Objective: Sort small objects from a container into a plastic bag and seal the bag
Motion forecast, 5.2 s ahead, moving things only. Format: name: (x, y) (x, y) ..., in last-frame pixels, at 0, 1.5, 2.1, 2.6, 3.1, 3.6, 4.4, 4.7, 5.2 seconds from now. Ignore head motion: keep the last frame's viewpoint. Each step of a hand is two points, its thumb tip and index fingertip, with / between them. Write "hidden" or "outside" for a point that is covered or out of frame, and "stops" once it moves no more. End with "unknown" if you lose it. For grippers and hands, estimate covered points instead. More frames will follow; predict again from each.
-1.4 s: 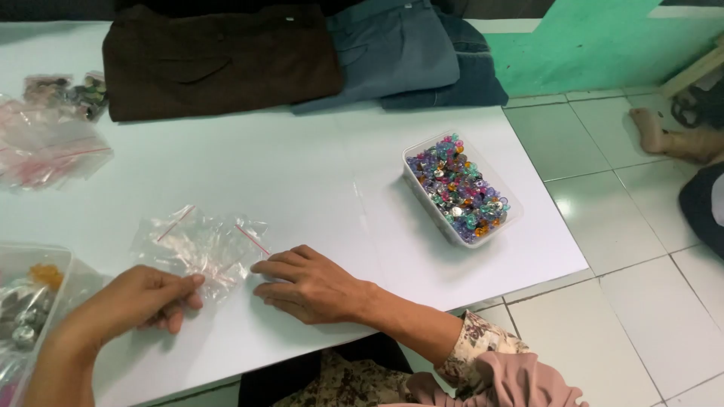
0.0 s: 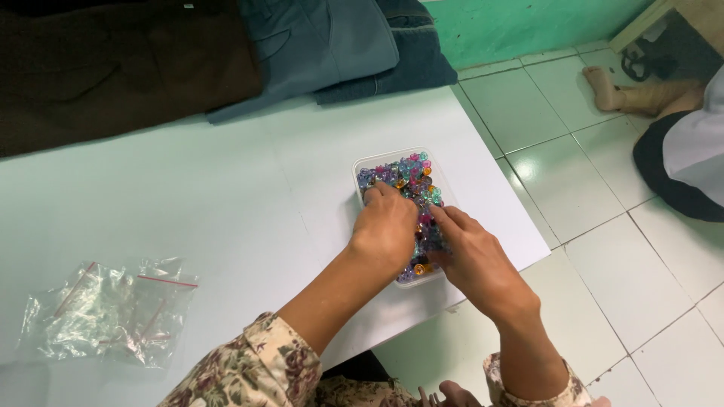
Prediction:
left hand: (389, 230)/(386, 209) (414, 235)/(414, 180) (382, 213)/(399, 201) (394, 235)/(399, 228) (393, 233)/(393, 228) (396, 224)/(390, 222) (281, 225)/(278, 231) (278, 225)/(277, 225) (296, 196)/(303, 183)
right hand: (436, 257)/(426, 207) (444, 227)/(429, 192) (441, 220)/(430, 202) (430, 239)/(420, 218) (429, 232)/(418, 215) (416, 206)/(413, 196) (305, 213)/(302, 206) (303, 219)/(296, 214) (349, 244)/(334, 234)

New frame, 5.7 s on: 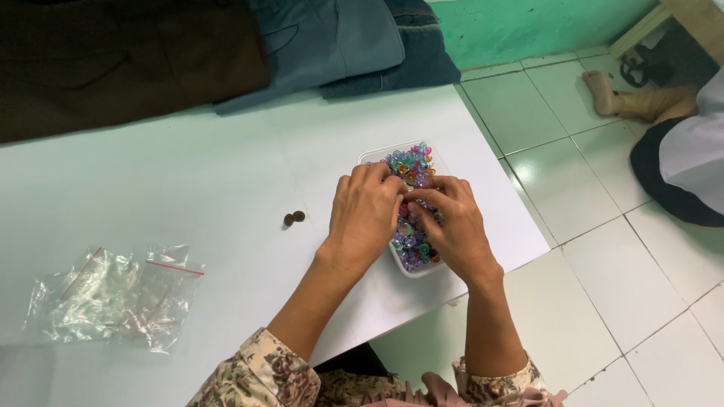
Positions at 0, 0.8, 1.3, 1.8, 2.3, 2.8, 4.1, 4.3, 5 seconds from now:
left hand: (396, 198)/(400, 193) (389, 206)/(389, 203) (397, 197)/(388, 194) (405, 215)/(390, 216) (302, 238)/(297, 243) (296, 239)/(290, 240) (386, 218)/(385, 214) stops
right hand: (412, 206)/(409, 197) (413, 202)/(414, 198) (410, 205)/(411, 201) (412, 219)/(415, 210) (315, 237)/(313, 233) (312, 235)/(309, 229) (407, 217)/(401, 207) (409, 216)/(404, 209) (405, 197)/(405, 194)

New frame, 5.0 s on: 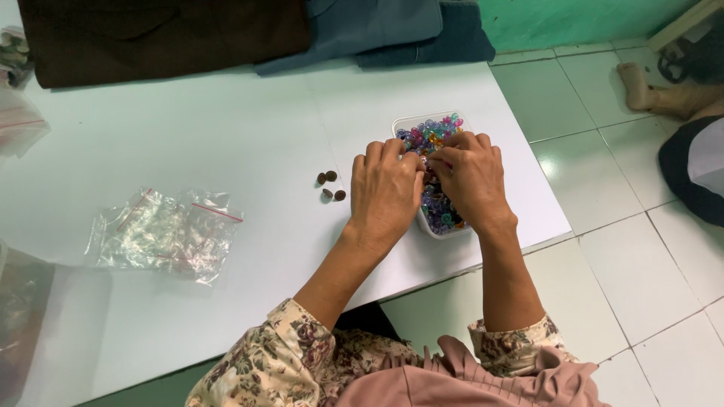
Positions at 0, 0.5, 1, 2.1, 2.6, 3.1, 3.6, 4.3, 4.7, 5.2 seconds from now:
round bronze button: hidden (413, 173) (349, 211) hidden (347, 213) stops
round bronze button: hidden hidden hidden hidden hidden hidden hidden (428, 148) (419, 159) (347, 155)
left hand: (417, 176)/(416, 173) (324, 218)/(324, 214) (327, 223)/(324, 224) (415, 185)/(409, 174) (425, 160)/(426, 152) (409, 163)/(412, 152) (438, 150)/(426, 155) (425, 146)/(425, 147) (411, 158)/(414, 156) (340, 155)/(346, 147)
right hand: (435, 164)/(435, 162) (424, 168)/(419, 168) (355, 206)/(348, 203) (457, 171)/(455, 163) (443, 155)/(443, 150) (441, 155)/(435, 151) (456, 152)/(453, 149) (437, 167)/(435, 159) (431, 171)/(428, 167) (385, 154)/(379, 151)

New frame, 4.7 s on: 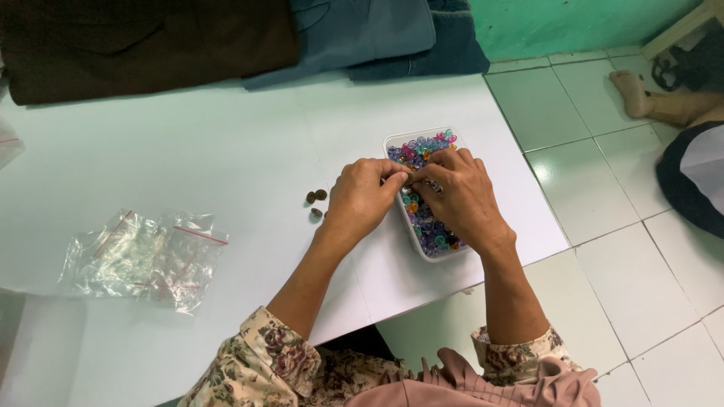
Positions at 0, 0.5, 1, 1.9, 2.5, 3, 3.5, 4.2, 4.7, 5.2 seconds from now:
round bronze button: (408, 176) (333, 172) (314, 177) (301, 176) stops
round bronze button: hidden (361, 172) (322, 173) (310, 174) stops
left hand: (400, 175)/(403, 172) (326, 173)/(332, 163) (307, 178)/(312, 173) (194, 280)/(193, 270) (322, 269)/(323, 258) (420, 244)/(428, 240) (420, 207)/(431, 199) (428, 200)/(428, 200) (427, 200)/(430, 192) (443, 217)/(440, 208)
right hand: (422, 186)/(419, 182) (372, 171)/(366, 168) (334, 169)/(331, 167) (216, 273)/(209, 261) (368, 280)/(355, 270) (454, 241)/(448, 232) (469, 202)/(468, 194) (452, 197)/(450, 193) (472, 194)/(470, 188) (464, 213)/(464, 204)

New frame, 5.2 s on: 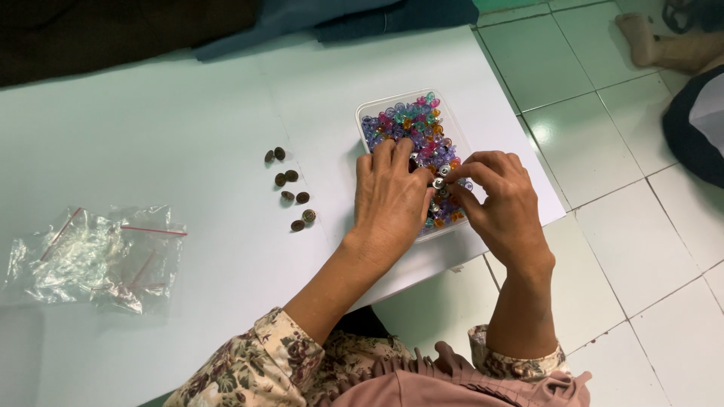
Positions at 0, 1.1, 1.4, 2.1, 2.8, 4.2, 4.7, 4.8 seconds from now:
small clear zip bag with red strip: (147, 262) (147, 262) (147, 262) (147, 262) (147, 262) (249, 355) (282, 361) (283, 361)
round bronze button: hidden (478, 177) (489, 184) (453, 223) (321, 255) (319, 248) stops
left hand: (428, 193)/(424, 183) (448, 193)/(451, 184) (446, 193)/(445, 188) (421, 209)/(419, 204) (309, 260)/(296, 250) (268, 352)/(260, 340) (298, 350)/(288, 351) (300, 351)/(290, 353)
right hand: (451, 187)/(449, 177) (485, 184)/(486, 179) (493, 191)/(498, 185) (449, 228)/(456, 214) (327, 251)/(318, 241) (281, 329)/(268, 337) (303, 353)/(296, 354) (306, 355)/(295, 353)

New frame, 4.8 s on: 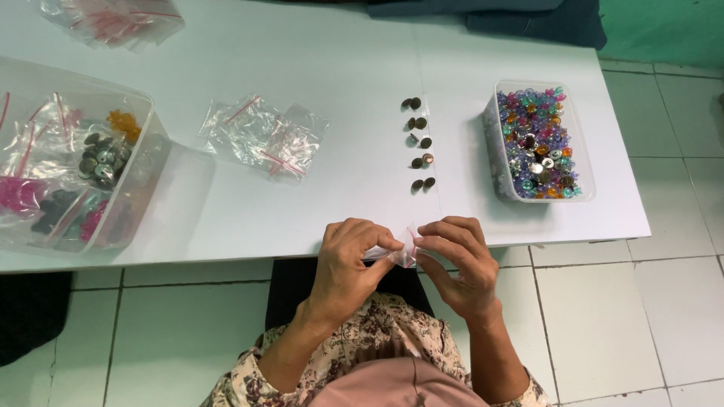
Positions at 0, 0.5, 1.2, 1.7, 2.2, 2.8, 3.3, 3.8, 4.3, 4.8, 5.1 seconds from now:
small clear zip bag with red strip: (395, 250) (399, 232) (400, 206) (380, 129) (379, 132) (371, 121) (380, 134) (376, 136) (365, 116) stops
round bronze button: (417, 184) (417, 184) (417, 184) (417, 184) (411, 149) hidden hidden hidden hidden hidden hidden
round bronze button: (429, 182) (429, 182) (429, 182) (429, 182) (417, 149) hidden hidden hidden hidden hidden hidden
left hand: (400, 255)/(398, 249) (400, 236)/(398, 232) (417, 243)/(426, 192) (396, 160)/(399, 110) (397, 165)/(399, 113) (392, 154)/(392, 102) (398, 167)/(399, 113) (398, 165)/(399, 115) (387, 146)/(384, 91) stops
right hand: (414, 250)/(414, 240) (408, 253)/(409, 247) (420, 233)/(425, 224) (418, 201)/(422, 171) (414, 168)/(411, 154) (430, 148)/(434, 135) (392, 183)/(389, 178) (399, 130)/(401, 114) (425, 142)/(436, 130) (390, 143)/(393, 136) (390, 107)/(393, 91)

